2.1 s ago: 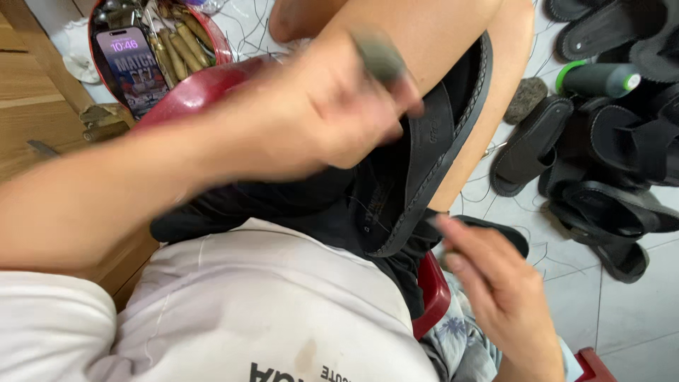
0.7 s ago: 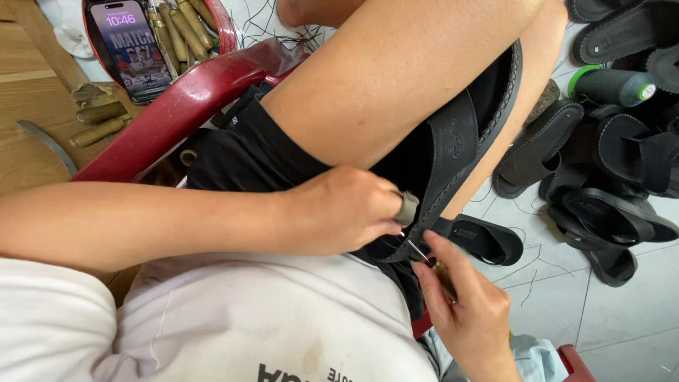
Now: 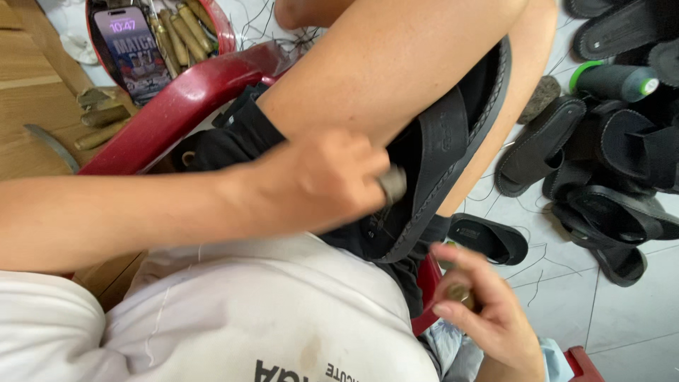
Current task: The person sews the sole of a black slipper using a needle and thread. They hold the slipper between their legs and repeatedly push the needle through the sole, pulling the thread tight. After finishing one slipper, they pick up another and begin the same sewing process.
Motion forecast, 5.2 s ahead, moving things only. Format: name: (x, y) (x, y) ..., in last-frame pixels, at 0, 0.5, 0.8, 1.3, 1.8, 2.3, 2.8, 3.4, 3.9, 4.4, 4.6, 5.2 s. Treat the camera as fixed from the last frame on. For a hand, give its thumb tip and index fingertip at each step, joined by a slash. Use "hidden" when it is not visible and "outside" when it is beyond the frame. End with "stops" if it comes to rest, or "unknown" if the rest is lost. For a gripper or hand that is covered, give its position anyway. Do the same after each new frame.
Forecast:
black cross-strap slipper: (440, 154) (438, 148) (440, 148) (448, 134) (448, 134) (448, 134) (444, 143) (444, 141) (439, 138) stops
brass-handled sewing awl: (456, 289) (451, 270) (513, 263) (463, 249) (498, 261) (465, 253) (435, 246) (446, 251) (435, 248) (421, 243) (442, 251) (434, 258)
length of black thread: hidden hidden hidden hidden hidden (348, 99) (319, 128) (330, 119) (300, 131) (286, 136) (290, 141) (292, 133)
left hand: (383, 192)/(376, 200) (388, 226)/(365, 227) (367, 241)/(352, 222) (425, 234)/(430, 251) (439, 157)/(374, 116) (408, 250)/(393, 232) (391, 256)/(388, 207) (388, 251)/(390, 206) (390, 259)/(393, 256) (389, 237)/(380, 225) (388, 226)/(361, 219) (391, 214)/(376, 219)
right hand: (438, 301)/(432, 260) (416, 259)/(419, 261) (461, 255)/(478, 229) (433, 252)/(425, 258) (451, 255)/(450, 251) (438, 271)/(429, 239) (445, 268)/(426, 230) (428, 252)/(421, 235) (429, 256)/(427, 234) (437, 263)/(425, 226) (458, 273)/(448, 237) (420, 260)/(425, 225)

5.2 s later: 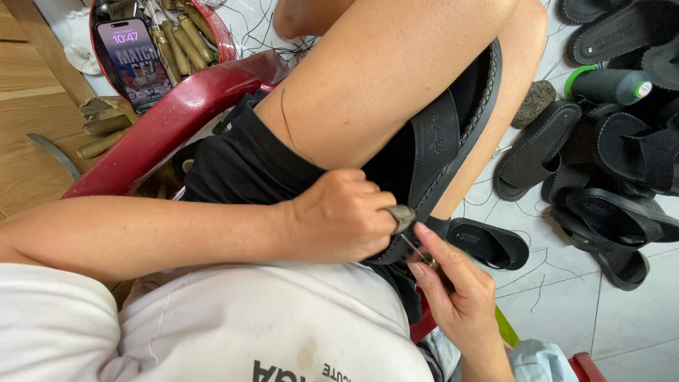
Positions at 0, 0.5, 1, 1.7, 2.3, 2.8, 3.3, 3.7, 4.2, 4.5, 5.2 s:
black cross-strap slipper: (435, 146) (435, 153) (429, 155) (434, 155) (433, 150) (445, 132) (451, 149) (449, 144) (447, 141) (440, 149) (440, 149)
brass-handled sewing awl: (431, 262) (412, 278) (449, 271) (520, 292) (462, 237) (494, 245) (428, 244) (429, 241) (437, 251) (441, 250) (445, 255)
length of black thread: (292, 140) (300, 146) (299, 144) hidden hidden hidden (331, 135) (331, 135) (331, 135) hidden hidden
left hand: (389, 219)/(374, 224) (380, 237)/(360, 239) (353, 210)/(347, 232) (373, 214)/(347, 229) (366, 229)/(347, 241) (434, 248)/(422, 224) (389, 254)/(471, 142) (398, 248)/(479, 154) (391, 246)/(442, 154) (380, 260)/(394, 255) (369, 255)/(363, 245)
right hand: (417, 264)/(422, 229) (417, 285)/(400, 266) (434, 272)/(435, 260) (538, 293)/(529, 235) (425, 235)/(420, 236) (468, 254)/(472, 223) (443, 268)/(427, 231) (440, 260)/(427, 227) (430, 256)/(427, 238) (432, 257)/(435, 232) (432, 254)/(435, 226)

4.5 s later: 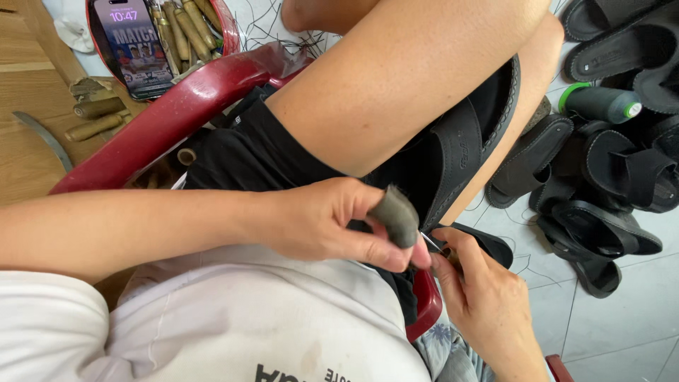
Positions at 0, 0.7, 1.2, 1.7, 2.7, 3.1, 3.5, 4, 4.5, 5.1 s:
black cross-strap slipper: (456, 154) (456, 154) (451, 157) (448, 165) (461, 125) (472, 141) (447, 142) (467, 146) (467, 146) (448, 150)
brass-handled sewing awl: (446, 254) (450, 259) (437, 254) (452, 197) (467, 142) stops
red thread snips: hidden hidden hidden hidden (422, 175) (471, 199) (544, 261) (449, 253) (454, 249) hidden
length of black thread: hidden hidden hidden hidden hidden hidden hidden (570, 287) (495, 201) (390, 81)
left hand: (399, 265)/(412, 260) (382, 258)/(375, 248) (402, 233)/(399, 220) (390, 218)/(371, 206) (437, 229)/(458, 198) (442, 223)/(459, 203) (432, 242)/(407, 227) (468, 231)/(449, 235) (469, 240)/(451, 238) (402, 222)/(385, 215)
right hand: (437, 260)/(440, 236) (438, 257)/(442, 230) (457, 269)/(449, 232) (618, 349)/(635, 355) (420, 177)/(420, 179) (451, 202)/(469, 199) (545, 272)/(534, 273) (430, 252)/(449, 234) (438, 241)/(449, 237) (447, 245)/(445, 250)

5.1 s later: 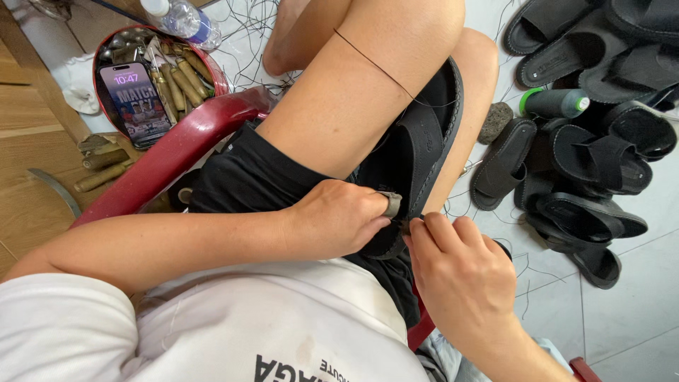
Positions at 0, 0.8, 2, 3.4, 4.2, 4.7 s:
black cross-strap slipper: (416, 154) (450, 210) (603, 105) (519, 192) (523, 247) (579, 256)
length of black thread: (382, 70) (382, 70) (382, 70) hidden outside outside
left hand: (385, 221)/(369, 217) (391, 194)/(383, 198) (584, 139)/(598, 96) (388, 96)/(393, 59) (433, 1)/(433, 2) (435, 16)/(432, 16)
right hand: (425, 233)/(425, 238) (522, 250)/(545, 202) (668, 237)/(583, 188) (502, 227)/(492, 224) (517, 264)/(505, 257) (562, 274)/(551, 269)

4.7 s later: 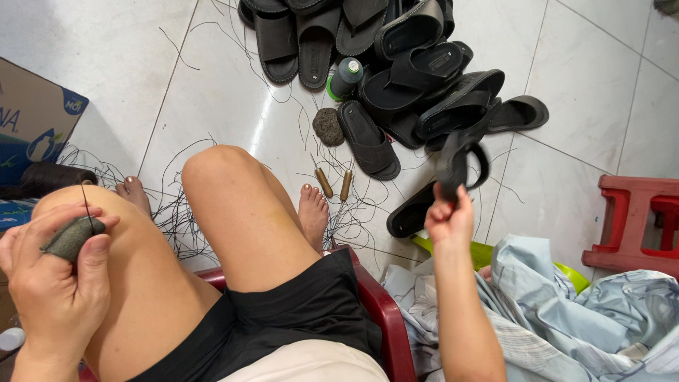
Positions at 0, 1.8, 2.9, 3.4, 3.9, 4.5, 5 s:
black cross-strap slipper: (465, 154) (448, 87) stops
black cross-strap slipper: (412, 214) (412, 214) (412, 214) (412, 214) (412, 214) (412, 214) (426, 213)
dark grey slide slipper: (368, 140) (364, 144) (416, 66) stops
brass-handled sewing awl: (324, 181) (324, 181) (324, 181) (324, 181) (324, 181) (327, 181) (454, 217)
brass-handled sewing awl: (346, 185) (346, 185) (346, 185) (341, 188) (339, 140) (340, 147) (340, 147)
red thread snips: hidden hidden (373, 170) (325, 158) stops
length of black thread: (86, 204) hidden (21, 253) (17, 261) (25, 244) (25, 253) hidden
right hand: (459, 186)/(451, 188) (381, 137)/(387, 136) (369, 138)/(366, 142) (341, 170)/(355, 172) (341, 145)/(339, 140) (329, 186)/(332, 180) (442, 220)/(454, 211)

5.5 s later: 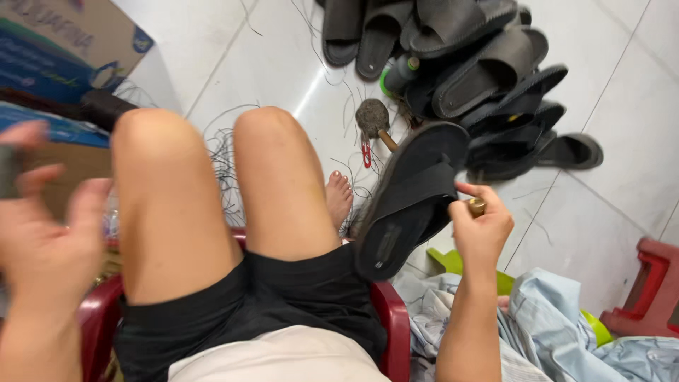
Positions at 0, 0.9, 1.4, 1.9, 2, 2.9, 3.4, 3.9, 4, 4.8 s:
black cross-strap slipper: (412, 199) (246, 291) (254, 274) (240, 266) (223, 265) (236, 254) (236, 253) (224, 213) (224, 212) (232, 238)
brass-handled sewing awl: (475, 207) (361, 272) (318, 185) (299, 219) (293, 235) (287, 241) (291, 242) (303, 252) (310, 250) (303, 242)
length of black thread: hidden hidden (196, 223) (170, 225) (160, 234) (122, 227) (122, 227) (122, 227) (122, 227) (244, 249)
right hand: (460, 215)/(457, 192) (319, 274)/(317, 273) (283, 186)/(297, 137) (265, 229)/(270, 165) (285, 249)/(273, 201) (309, 265)/(283, 239) (301, 261)/(285, 241) (299, 256)/(295, 244) (302, 257)/(301, 240) (320, 258)/(289, 240)

